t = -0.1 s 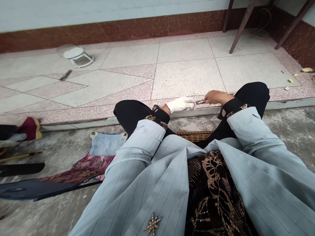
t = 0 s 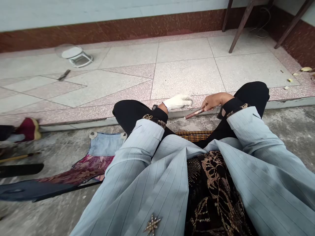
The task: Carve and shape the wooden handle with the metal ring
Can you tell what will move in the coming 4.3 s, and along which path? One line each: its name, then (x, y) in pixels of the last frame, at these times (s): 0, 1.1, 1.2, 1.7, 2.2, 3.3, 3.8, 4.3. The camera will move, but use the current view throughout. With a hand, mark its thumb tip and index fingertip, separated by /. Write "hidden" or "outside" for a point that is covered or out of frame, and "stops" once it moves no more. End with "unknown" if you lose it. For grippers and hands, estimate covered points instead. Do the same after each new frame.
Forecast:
wooden handle with metal ring: (200, 111) (195, 96) (195, 86) (199, 93) (194, 98) (202, 84) (201, 114) (202, 84)
right hand: (205, 112)/(204, 113) (201, 100)/(199, 101) (199, 92)/(199, 95) (204, 95)/(203, 95) (200, 102)/(197, 103) (205, 90)/(203, 89) (208, 112)/(204, 113) (206, 88)/(204, 88)

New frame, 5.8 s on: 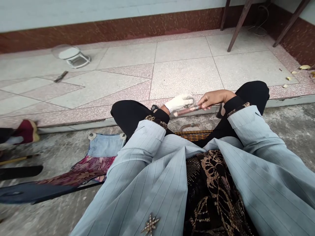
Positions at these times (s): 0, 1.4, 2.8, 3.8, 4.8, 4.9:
wooden handle with metal ring: (194, 108) (200, 94) (196, 91) (196, 99) stops
left hand: (194, 101)/(194, 103) (194, 106)/(195, 110) (193, 99)/(193, 103) stops
right hand: (202, 108)/(200, 109) (204, 96)/(202, 95) (200, 97)/(195, 96) (202, 102)/(196, 102) stops

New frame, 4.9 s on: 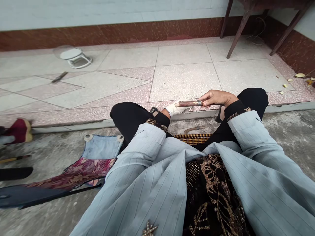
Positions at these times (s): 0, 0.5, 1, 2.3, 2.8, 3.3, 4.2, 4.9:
wooden handle with metal ring: (197, 103) (201, 92) (200, 98) (201, 100) (198, 94) (206, 106) (203, 111) (199, 91)
right hand: (204, 106)/(197, 105) (203, 95)/(201, 93) (203, 102)/(199, 102) (206, 103)/(203, 102) (201, 99)/(199, 100) (211, 108)/(208, 108) (208, 111)/(205, 110) (203, 96)/(199, 92)

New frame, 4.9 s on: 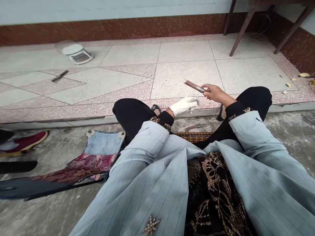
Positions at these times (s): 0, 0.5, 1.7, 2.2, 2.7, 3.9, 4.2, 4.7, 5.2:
wooden handle with metal ring: (201, 89) (201, 108) (205, 103) (201, 88) (201, 109) (202, 109) (202, 109) (202, 90) (203, 110)
left hand: (200, 104)/(201, 106) (190, 101)/(191, 102) (194, 99)/(195, 102) (195, 105)/(195, 108) (195, 102)/(196, 104) (194, 102)/(194, 104) (193, 99)/(193, 103) (199, 104)/(198, 109) (194, 102)/(194, 105)
right hand: (205, 94)/(200, 89) (208, 107)/(202, 108) (209, 102)/(206, 104) (204, 93)/(198, 92) (208, 110)/(202, 110) unknown

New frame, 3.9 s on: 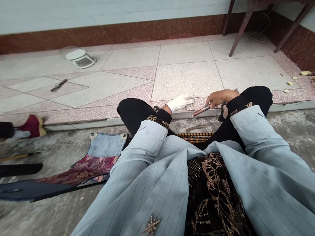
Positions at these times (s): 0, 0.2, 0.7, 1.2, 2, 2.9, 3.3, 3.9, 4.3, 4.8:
wooden handle with metal ring: (202, 109) (202, 109) (202, 90) (203, 110) (202, 99) (201, 92) (204, 109) (197, 94) (204, 101) (198, 90)
left hand: (194, 102)/(194, 105) (193, 100)/(193, 103) (199, 104)/(199, 109) (194, 103)/(194, 106) (198, 107)/(198, 110) (198, 108)/(199, 110) (193, 103)/(193, 106) (199, 105)/(198, 108) (196, 107)/(196, 110) (197, 100)/(198, 105)

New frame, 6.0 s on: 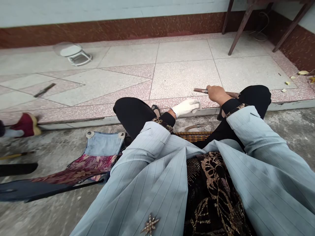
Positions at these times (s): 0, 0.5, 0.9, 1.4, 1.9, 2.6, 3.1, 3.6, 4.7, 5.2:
wooden handle with metal ring: (205, 91) (198, 91) (201, 95) (207, 112) (199, 93) (197, 97) (201, 88) (203, 110) (204, 92) (199, 103)
left hand: (200, 105)/(200, 110) (194, 101)/(195, 105) (198, 108)/(199, 111) (194, 103)/(195, 106) (196, 105)/(198, 108) (196, 101)/(197, 104) (197, 104)/(198, 107) (195, 102)/(196, 105) (198, 104)/(199, 108) (195, 102)/(195, 104)
right hand: (210, 93)/(208, 91) (203, 97)/(197, 94) (206, 97)/(204, 95) (213, 111)/(208, 111) (203, 96)/(198, 92) (201, 101)/(196, 99) (205, 91)/(201, 88) (209, 109)/(202, 109) (208, 93)/(204, 91) (203, 104)/(197, 102)

